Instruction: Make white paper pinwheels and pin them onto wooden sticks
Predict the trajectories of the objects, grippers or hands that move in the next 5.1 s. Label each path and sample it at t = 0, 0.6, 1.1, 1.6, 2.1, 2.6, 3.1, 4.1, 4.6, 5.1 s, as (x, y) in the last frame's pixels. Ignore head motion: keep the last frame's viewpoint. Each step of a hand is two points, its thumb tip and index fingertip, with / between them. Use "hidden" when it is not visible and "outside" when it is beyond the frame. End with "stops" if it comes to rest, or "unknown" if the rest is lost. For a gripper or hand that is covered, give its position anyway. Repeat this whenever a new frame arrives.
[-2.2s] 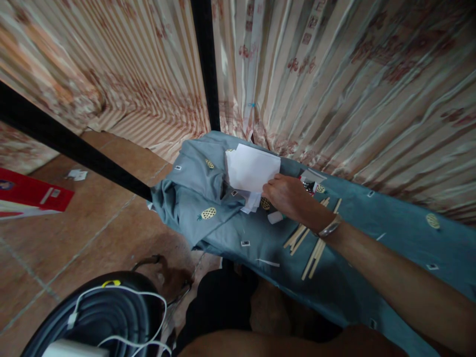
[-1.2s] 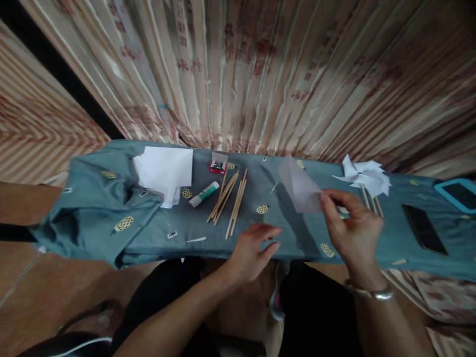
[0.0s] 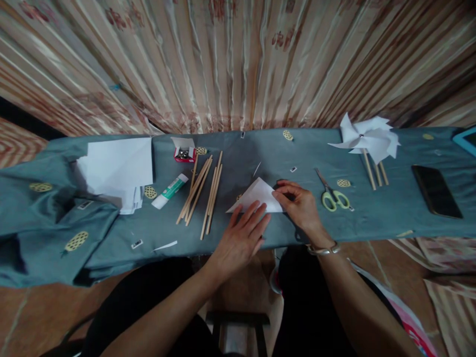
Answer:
left hand: (262, 238)/(269, 217) (270, 249)/(266, 214) unknown
right hand: (275, 193)/(273, 194) (273, 190)/(272, 192) (272, 189)/(272, 192) (272, 189)/(273, 192) (264, 199)/(273, 182) (291, 207)/(296, 189) (283, 223)/(269, 209) (274, 230)/(264, 213) (290, 215)/(295, 194) (290, 212)/(290, 196)

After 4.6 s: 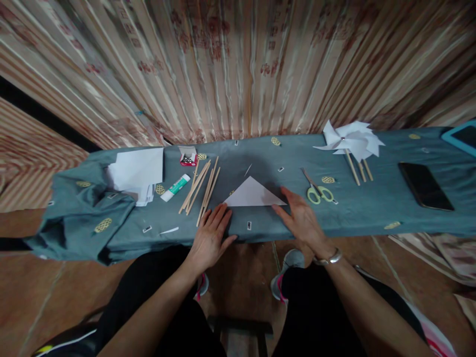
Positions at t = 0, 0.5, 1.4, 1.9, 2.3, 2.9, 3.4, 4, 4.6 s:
square white paper sheet: (252, 194) (254, 193) (255, 194) (253, 197) (253, 209) (252, 212) (249, 208) stops
left hand: (235, 234)/(231, 212) (238, 228)/(233, 206) (252, 214)/(260, 208) (246, 216)/(252, 215) (237, 226)/(244, 225) (232, 220)/(236, 213) (253, 231)/(260, 214) (260, 242)/(260, 217) (261, 243)/(259, 218)
right hand: (274, 205)/(279, 188) (273, 202)/(275, 190) (262, 219)/(257, 214) (276, 206)/(261, 198) (276, 222)/(269, 222) (270, 212)/(276, 223) (268, 208)/(269, 213) stops

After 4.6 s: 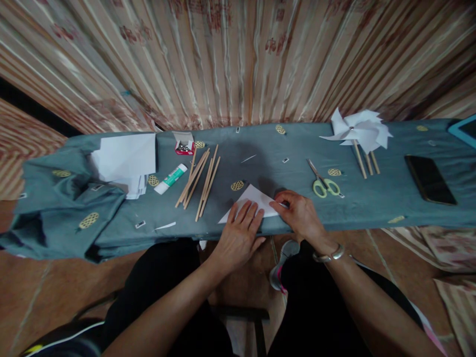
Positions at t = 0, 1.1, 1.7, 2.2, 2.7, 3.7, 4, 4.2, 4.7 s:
square white paper sheet: (252, 201) (254, 208) (253, 207) (257, 195) (255, 193) (250, 163) (234, 148) (222, 143) (238, 149)
green-handled scissors: (321, 181) (321, 181) (321, 181) (321, 181) (321, 181) (309, 176) (292, 177) (280, 193) (270, 199)
left hand: (265, 239)/(263, 212) (220, 247)/(226, 224) (224, 244)/(221, 217) (241, 217)/(240, 186) (237, 184)/(232, 197) (233, 165)/(227, 157) (220, 157)/(215, 152) (212, 154)/(207, 151) (223, 159)/(220, 152)
right hand: (272, 201)/(273, 206) (290, 212)/(291, 194) (267, 214)/(269, 199) (279, 193)/(272, 190) (283, 203)/(269, 200) (311, 183)/(313, 178) (294, 185)/(288, 179) (280, 204)/(269, 190) (271, 211)/(257, 201)

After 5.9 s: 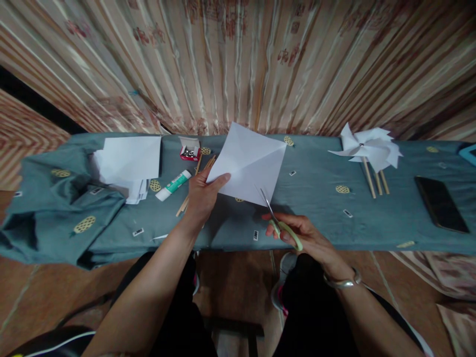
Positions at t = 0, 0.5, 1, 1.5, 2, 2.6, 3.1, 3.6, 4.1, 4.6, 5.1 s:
square white paper sheet: (248, 165) (248, 165) (248, 165) (248, 165) (248, 165) (253, 169) (256, 172) (257, 173) (258, 175) (259, 178) (258, 180)
left hand: (232, 175)/(228, 166) (231, 174)/(227, 167) (230, 174)/(226, 166) (230, 174)/(226, 165) (230, 174)/(226, 166) (235, 178)/(231, 170) (237, 181)/(234, 174) (239, 183)/(235, 175) (242, 184)/(237, 178) stops
right hand: (276, 234)/(261, 222) (272, 236)/(260, 222) (272, 236)/(260, 222) (268, 235)/(260, 221) (268, 235)/(260, 222) (266, 234)/(259, 223) (267, 232)/(261, 226) (267, 232)/(264, 224) (266, 231)/(262, 225) (264, 233)/(262, 225) (265, 235)/(261, 223)

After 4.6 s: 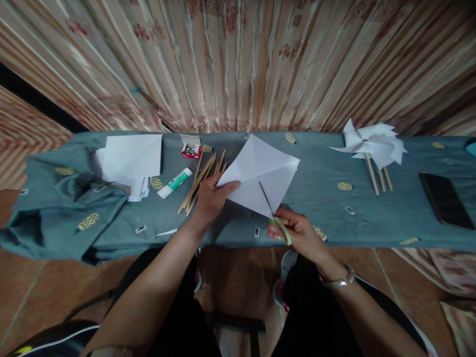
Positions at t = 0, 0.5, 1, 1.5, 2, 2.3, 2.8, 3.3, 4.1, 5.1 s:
square white paper sheet: (260, 175) (258, 177) (250, 175) (267, 210) (272, 181) (256, 182) (233, 158) (240, 161) stops
green-handled scissors: (274, 217) (274, 219) (337, 204) (307, 206) (304, 192) (292, 193) (273, 222) (264, 228) stops
left hand: (242, 183)/(238, 178) (242, 183)/(237, 177) (234, 182)/(231, 175) (254, 203)/(250, 187) (261, 195)/(258, 191) (266, 199)/(259, 188) (241, 175)/(229, 160) (247, 180)/(238, 166) stops
right hand: (265, 229)/(263, 222) (265, 232)/(262, 220) (324, 218)/(313, 206) (294, 212)/(296, 196) (289, 197)/(294, 185) (274, 200)/(279, 187) (262, 232)/(259, 223) (256, 238)/(252, 232) (257, 237)/(253, 234) (252, 240)/(252, 230)

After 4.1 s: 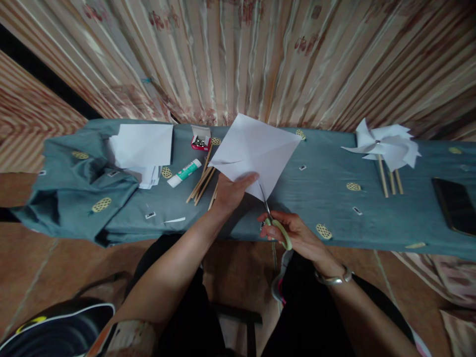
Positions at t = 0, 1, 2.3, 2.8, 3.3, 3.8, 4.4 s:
square white paper sheet: (254, 156) (251, 155) (255, 158) (256, 159) (261, 162) (262, 164) (265, 167)
left hand: (259, 174)/(251, 161) (256, 173)/(248, 162) (256, 178)/(250, 167) (257, 179)/(251, 173) (262, 183)/(256, 176) (263, 185)/(256, 178) (265, 188)/(256, 179)

